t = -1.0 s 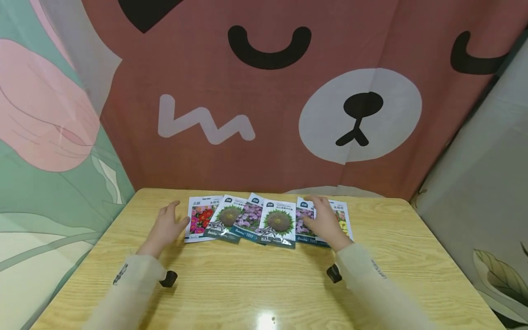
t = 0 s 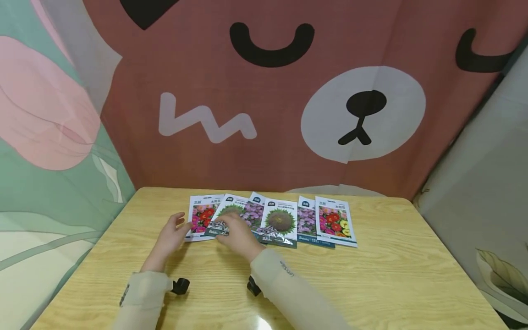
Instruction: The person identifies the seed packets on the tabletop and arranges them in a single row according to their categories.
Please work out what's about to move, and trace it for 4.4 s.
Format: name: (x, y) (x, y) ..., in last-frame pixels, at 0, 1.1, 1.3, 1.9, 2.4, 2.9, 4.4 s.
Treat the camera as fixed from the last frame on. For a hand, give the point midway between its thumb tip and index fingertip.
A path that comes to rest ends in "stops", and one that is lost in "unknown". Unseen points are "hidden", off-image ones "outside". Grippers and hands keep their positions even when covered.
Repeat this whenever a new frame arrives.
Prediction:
white seed packet with multicolored flowers: (203, 217) (200, 215) (198, 211) (191, 209) (199, 219) (195, 240) (179, 265)
left hand: (188, 219) (187, 222) (185, 219) (177, 212) (180, 222) (176, 238) (164, 257)
right hand: (217, 229) (200, 235) (199, 234) (202, 228) (222, 220) (218, 238) (204, 262)

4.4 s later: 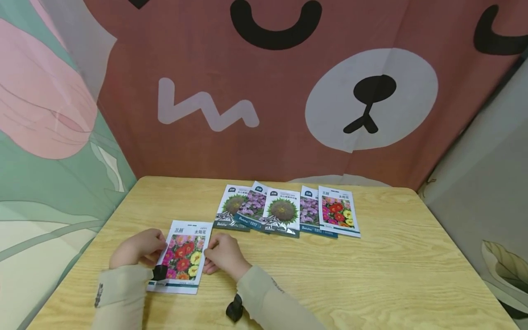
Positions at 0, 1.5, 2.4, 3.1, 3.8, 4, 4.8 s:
left hand: (166, 247) (169, 240) (222, 212) (286, 206) (317, 215) (321, 218) (324, 226)
right hand: (207, 253) (209, 248) (278, 220) (343, 201) (367, 213) (365, 213) (361, 219)

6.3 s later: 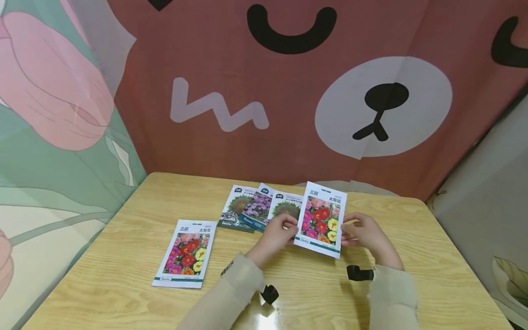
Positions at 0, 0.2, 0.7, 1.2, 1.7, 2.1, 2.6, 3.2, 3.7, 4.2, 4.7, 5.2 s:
white seed packet with multicolored flowers: (321, 219) (315, 219) (301, 222) (284, 226) (270, 234) (260, 238) (245, 248) (233, 254) (229, 255) stops
left hand: (301, 227) (294, 227) (282, 229) (264, 235) (251, 239) (241, 240) (227, 246) (216, 255) (213, 256) stops
right hand: (344, 224) (338, 224) (324, 225) (307, 228) (294, 233) (284, 238) (269, 247) (256, 255) (252, 255) (252, 256) stops

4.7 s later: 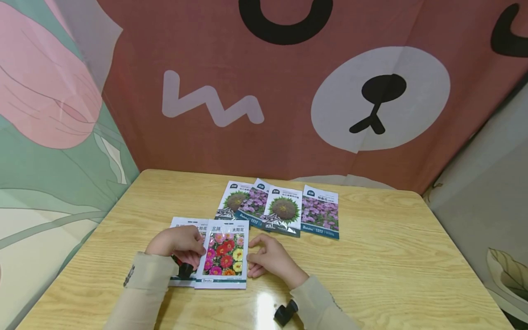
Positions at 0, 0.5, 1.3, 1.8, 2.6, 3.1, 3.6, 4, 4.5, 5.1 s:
sunflower seed packet: (235, 203) (235, 203) (235, 203) (235, 203) (235, 203) (235, 203) (234, 201) (231, 198) (228, 188) (228, 182)
left hand: (206, 257) (206, 256) (207, 244) (213, 209) (219, 199) (221, 200) (222, 196) (219, 198) (213, 190) (209, 186)
right hand: (249, 253) (248, 257) (248, 257) (250, 249) (245, 211) (234, 204) (234, 211) (229, 206) (229, 199) (246, 189)

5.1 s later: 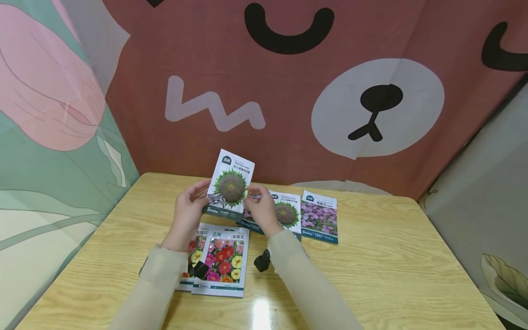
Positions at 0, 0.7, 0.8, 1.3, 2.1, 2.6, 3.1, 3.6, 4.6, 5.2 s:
sunflower seed packet: (230, 185) (253, 206) (254, 211) (262, 228) (266, 250) (267, 257) (266, 263) stops
left hand: (210, 189) (231, 201) (233, 203) (244, 215) (250, 234) (250, 245) (250, 250) (248, 251) (248, 252) (247, 247)
right hand: (247, 193) (277, 203) (279, 206) (287, 220) (292, 234) (292, 243) (289, 248) (288, 252) (287, 253) (293, 241)

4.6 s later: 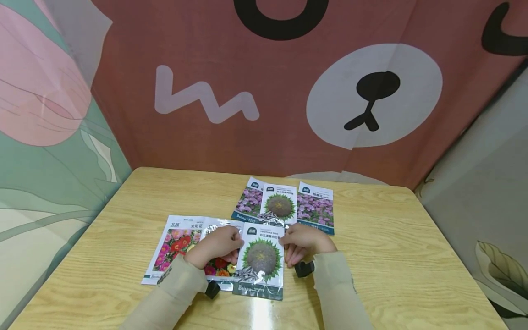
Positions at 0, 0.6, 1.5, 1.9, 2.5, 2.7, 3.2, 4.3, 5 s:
sunflower seed packet: (278, 207) (278, 207) (278, 207) (278, 207) (279, 208) (279, 207) (279, 207) (281, 193) (283, 200)
left hand: (244, 246) (243, 241) (251, 212) (260, 203) (266, 206) (267, 207) (267, 206) (263, 196) (265, 196)
right hand: (284, 247) (289, 234) (302, 208) (303, 208) (299, 210) (299, 211) (298, 211) (302, 200) (305, 202)

